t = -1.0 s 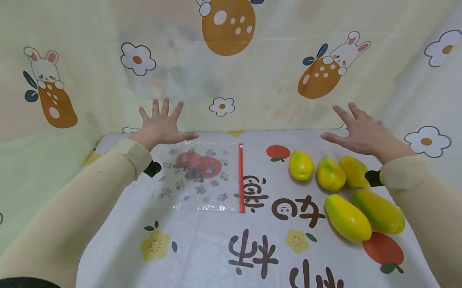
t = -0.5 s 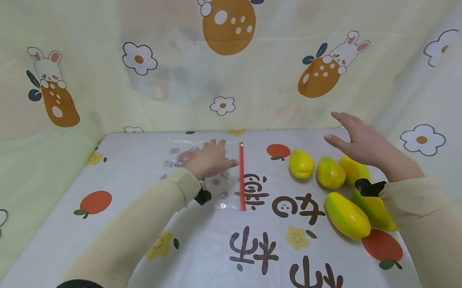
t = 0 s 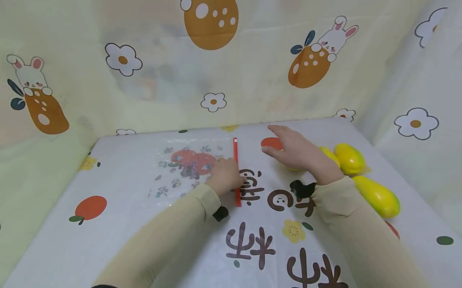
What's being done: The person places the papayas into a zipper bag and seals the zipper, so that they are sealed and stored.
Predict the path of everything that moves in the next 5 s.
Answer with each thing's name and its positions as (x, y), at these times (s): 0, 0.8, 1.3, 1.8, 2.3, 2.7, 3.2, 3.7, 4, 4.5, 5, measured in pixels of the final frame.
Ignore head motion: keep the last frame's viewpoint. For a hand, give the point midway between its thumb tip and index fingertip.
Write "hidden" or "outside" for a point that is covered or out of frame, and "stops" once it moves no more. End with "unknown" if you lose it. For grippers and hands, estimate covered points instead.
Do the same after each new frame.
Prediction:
left hand: (246, 175) (241, 177) (237, 171) (229, 165) (234, 179) stops
right hand: (273, 138) (246, 159) (243, 162) (244, 168) (244, 170) (244, 169) (244, 169) (243, 168) (242, 168) (266, 162) (333, 161)

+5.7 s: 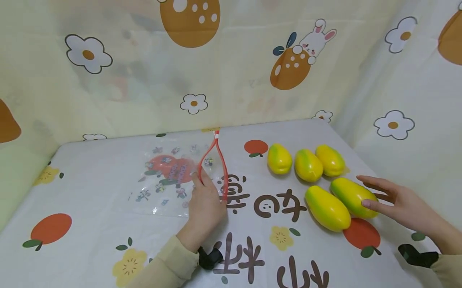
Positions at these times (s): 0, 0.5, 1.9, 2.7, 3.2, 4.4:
yellow-green papaya: (354, 198) (357, 196) (262, 159) (233, 165) (230, 166) (212, 162)
right hand: (360, 188) (363, 192) (271, 156) (245, 160) (241, 162) (231, 158)

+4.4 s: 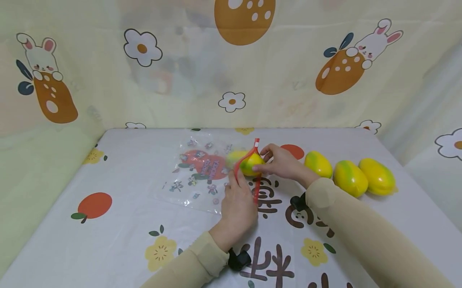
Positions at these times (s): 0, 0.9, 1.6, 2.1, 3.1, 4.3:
yellow-green papaya: (376, 236) (376, 236) (376, 236) (381, 234) (378, 221) (283, 178)
right hand: (264, 161) (350, 162) (395, 210) (382, 229) (380, 216) (293, 175)

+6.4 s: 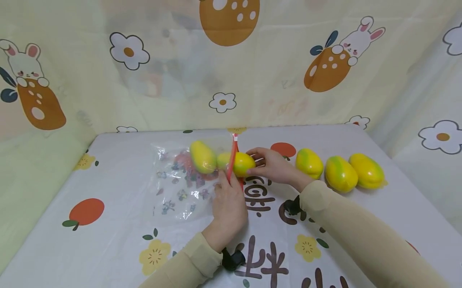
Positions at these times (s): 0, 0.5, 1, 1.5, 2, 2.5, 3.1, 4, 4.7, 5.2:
clear zipper bag with red seal: (192, 176) (206, 172) (203, 172) stops
yellow-green papaya: (237, 164) (248, 161) (244, 162) (227, 159) stops
yellow-green papaya: (367, 171) (367, 171) (367, 171) (367, 171) (367, 171) (367, 171) (367, 171) (368, 173) (386, 162) (367, 144)
left hand: (242, 181) (250, 184) (250, 188) stops
right hand: (253, 162) (264, 161) (261, 163) (258, 161) (279, 158) (346, 151) (377, 161) (377, 165) (397, 156) (376, 141)

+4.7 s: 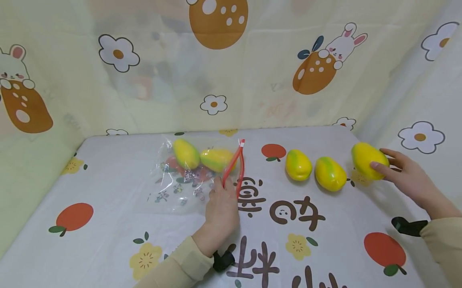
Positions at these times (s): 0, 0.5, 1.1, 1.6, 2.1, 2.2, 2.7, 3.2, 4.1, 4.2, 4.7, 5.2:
yellow-green papaya: (370, 161) (351, 144) (274, 159) (251, 178) (245, 180) (244, 179) (240, 177) (240, 181) (227, 176) (224, 175) (214, 173) (214, 173)
left hand: (238, 191) (238, 191) (238, 189) (238, 186) (237, 185) (237, 185) (236, 184) stops
right hand: (380, 155) (361, 141) (285, 155) (263, 173) (256, 173) (255, 172) (255, 172) (255, 176) (248, 174) (246, 175) (249, 168) (294, 154)

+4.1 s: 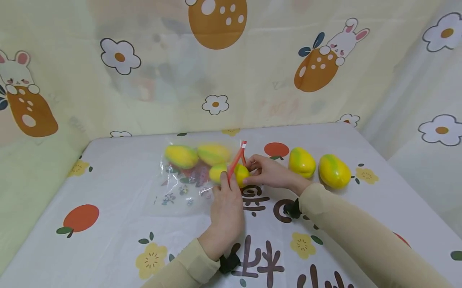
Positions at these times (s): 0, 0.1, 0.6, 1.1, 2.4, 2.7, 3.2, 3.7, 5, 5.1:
yellow-green papaya: (230, 175) (226, 174) (215, 173) stops
yellow-green papaya: (334, 171) (334, 171) (334, 171) (334, 171) (349, 168) (357, 161) (320, 140) (266, 162) (255, 174) (254, 173)
right hand: (250, 174) (249, 174) (252, 167) (296, 152) (352, 166) (366, 159) (332, 141) (281, 162) (270, 171) (267, 171)

